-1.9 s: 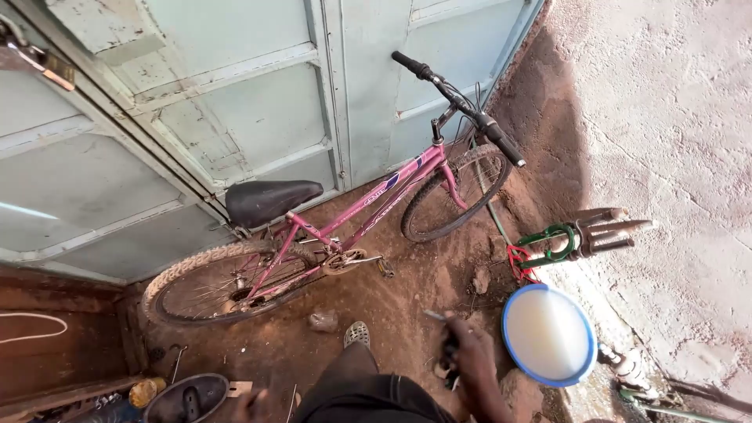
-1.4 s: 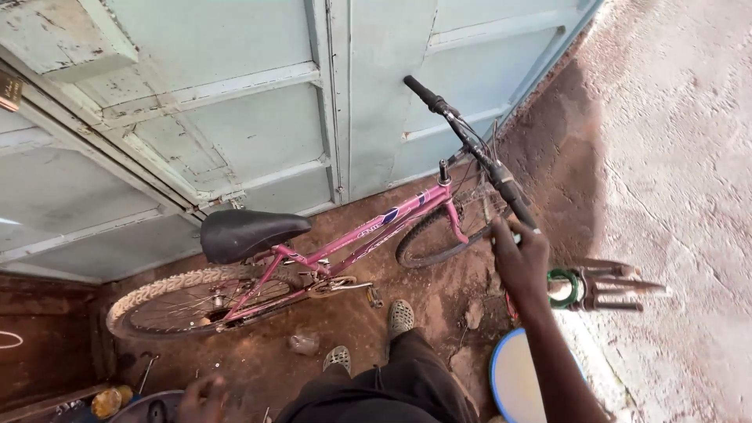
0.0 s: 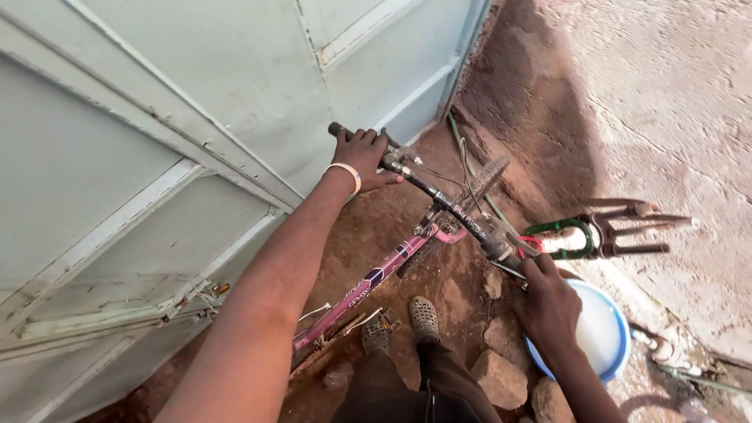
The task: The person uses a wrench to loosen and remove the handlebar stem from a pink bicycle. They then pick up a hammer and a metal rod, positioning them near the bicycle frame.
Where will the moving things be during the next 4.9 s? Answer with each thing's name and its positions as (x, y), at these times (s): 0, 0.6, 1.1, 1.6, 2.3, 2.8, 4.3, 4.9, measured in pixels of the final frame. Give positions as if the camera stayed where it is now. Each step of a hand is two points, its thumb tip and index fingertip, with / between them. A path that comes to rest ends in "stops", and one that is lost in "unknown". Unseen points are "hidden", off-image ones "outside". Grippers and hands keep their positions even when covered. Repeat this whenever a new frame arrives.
pink bicycle: (376, 277) (387, 289) (395, 297) (396, 298) (402, 304) (400, 303) (402, 294) (400, 295)
folding hex wrench tool: (512, 271) (479, 277) (456, 280) (429, 316) (439, 304) (460, 295) (463, 280) (460, 282)
left hand: (402, 178)/(383, 146) (434, 200)/(402, 173) (452, 215)/(424, 189) (454, 222)/(425, 196) (461, 234)/(433, 207) (459, 231)/(431, 207) (436, 220)/(416, 197) (477, 284)/(469, 284)
right hand: (513, 284)/(521, 275) (466, 312)/(453, 326) (447, 282)/(433, 291) (461, 281)/(453, 288) (472, 284)/(467, 287) (443, 276)/(446, 294) (433, 278)/(445, 294) (535, 304)/(548, 272)

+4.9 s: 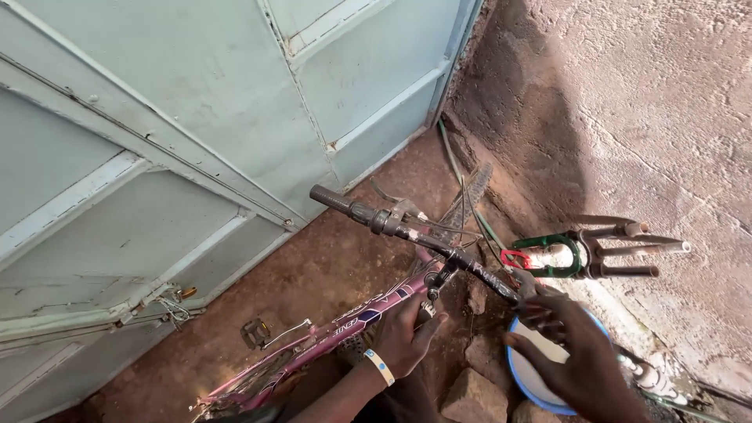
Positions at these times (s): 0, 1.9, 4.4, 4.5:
pink bicycle: (369, 315) (351, 275) (368, 257) (366, 270)
right hand: (507, 341)/(524, 305) (380, 247)/(388, 205) (412, 222)/(421, 219) (407, 237)/(391, 194)

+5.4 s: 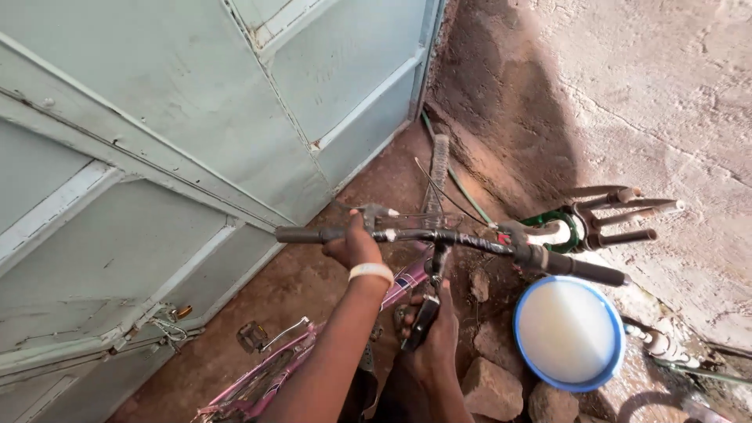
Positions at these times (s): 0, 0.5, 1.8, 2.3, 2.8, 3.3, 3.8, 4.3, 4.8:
pink bicycle: (397, 288) (306, 322) (296, 247) (321, 230) (297, 226) (330, 209) (314, 208) (300, 314) (292, 321)
folding hex wrench tool: (422, 321) (399, 279) (365, 242) (366, 241) (351, 236) (380, 233) (395, 228) (391, 214) (405, 288)
left hand: (355, 215)/(334, 233) (289, 182)/(275, 211) (281, 177)/(264, 182) (279, 169)/(259, 175) (274, 159)/(257, 166) (292, 138)/(276, 143) (300, 157)/(283, 154) (310, 151)/(302, 167) (306, 152)/(310, 166)
right hand: (446, 283)/(415, 301) (390, 276)/(388, 291) (330, 246)/(358, 260) (355, 230)/(356, 257) (326, 259)/(345, 245) (377, 258)/(355, 247) (389, 213)/(407, 231) (355, 221)/(375, 218) (382, 329)/(396, 313)

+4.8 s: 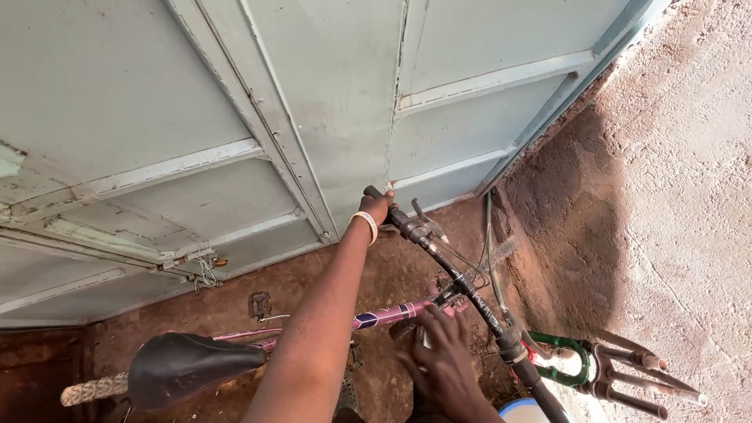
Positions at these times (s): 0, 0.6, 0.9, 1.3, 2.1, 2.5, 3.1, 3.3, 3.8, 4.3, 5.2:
pink bicycle: (367, 320) (338, 354) stops
folding hex wrench tool: (425, 335) (450, 300) (394, 293) (396, 323) (422, 302) (431, 291) (407, 237) (374, 273) (407, 304) (446, 321) (431, 300)
left hand: (392, 192)/(389, 202) (423, 300)/(437, 299) (403, 323)/(404, 330) (389, 328)/(394, 279) (436, 308)/(442, 311) (421, 278)/(403, 266) (409, 280)/(408, 268) (404, 301)/(404, 299) (408, 284)/(412, 293) (426, 293)/(460, 312) (422, 308)/(420, 323)
right hand: (395, 357)/(408, 350) (451, 300)/(478, 286) (384, 299)/(383, 280) (395, 318)/(392, 318) (432, 320)/(427, 305) (441, 309)/(439, 307) (400, 248)/(405, 233) (388, 291)/(367, 271) (421, 351)/(393, 338) (450, 320)/(461, 312) (433, 291)/(449, 266)

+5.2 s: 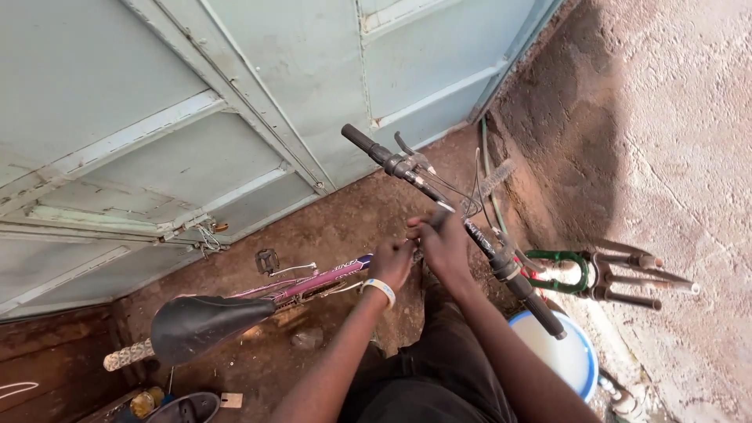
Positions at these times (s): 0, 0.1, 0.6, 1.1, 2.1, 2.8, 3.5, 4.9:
pink bicycle: (360, 263) (360, 263) (360, 263) (360, 263) (360, 263) (401, 255) (365, 282) (369, 282)
folding hex wrench tool: (423, 235) (417, 209) (403, 243) (425, 278) (438, 276) (452, 223) (376, 243) (412, 274)
left hand: (415, 245)/(415, 259) (390, 236)/(386, 231) (420, 242)/(406, 221) (410, 251)/(408, 269) (432, 235)/(419, 245) (438, 181)/(422, 186) (422, 197)/(405, 174) (423, 187)/(406, 183)
right hand: (423, 227)/(436, 199) (408, 226)/(414, 196) (410, 244)/(403, 236) (424, 283)/(440, 281) (423, 266)/(421, 274) (437, 225)/(449, 219) (387, 258)/(385, 236) (375, 301)/(386, 291)

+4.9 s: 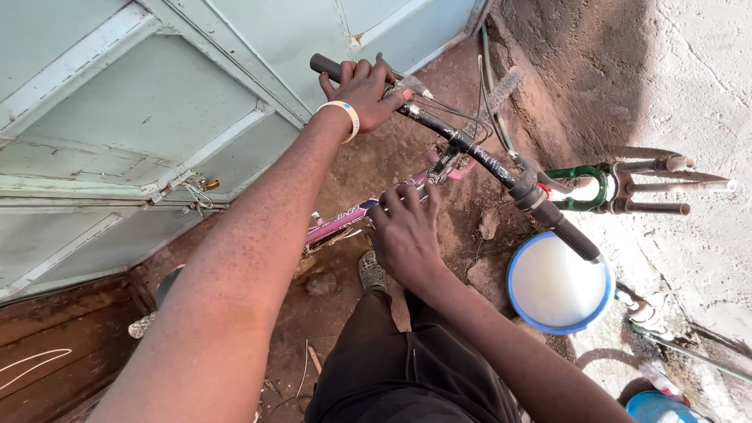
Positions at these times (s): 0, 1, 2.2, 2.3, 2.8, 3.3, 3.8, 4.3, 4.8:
folding hex wrench tool: (405, 194) (374, 199) (443, 190) (449, 187) (418, 214) (414, 209) (429, 231) (419, 230) (432, 236)
left hand: (409, 89)/(389, 89) (408, 101)/(390, 93) (413, 107)/(394, 98) (412, 108)/(394, 99) (415, 110)/(396, 102) (418, 116)/(398, 105) (415, 111)/(397, 103) (416, 117)/(398, 107) (420, 125)/(400, 112)
right hand: (368, 228)/(378, 216) (363, 200)/(370, 184) (431, 182)/(466, 184) (432, 194)/(472, 182) (430, 224)/(420, 220) (425, 216)/(430, 195) (436, 220)/(415, 233) (424, 210)/(445, 190) (434, 198)/(428, 197)

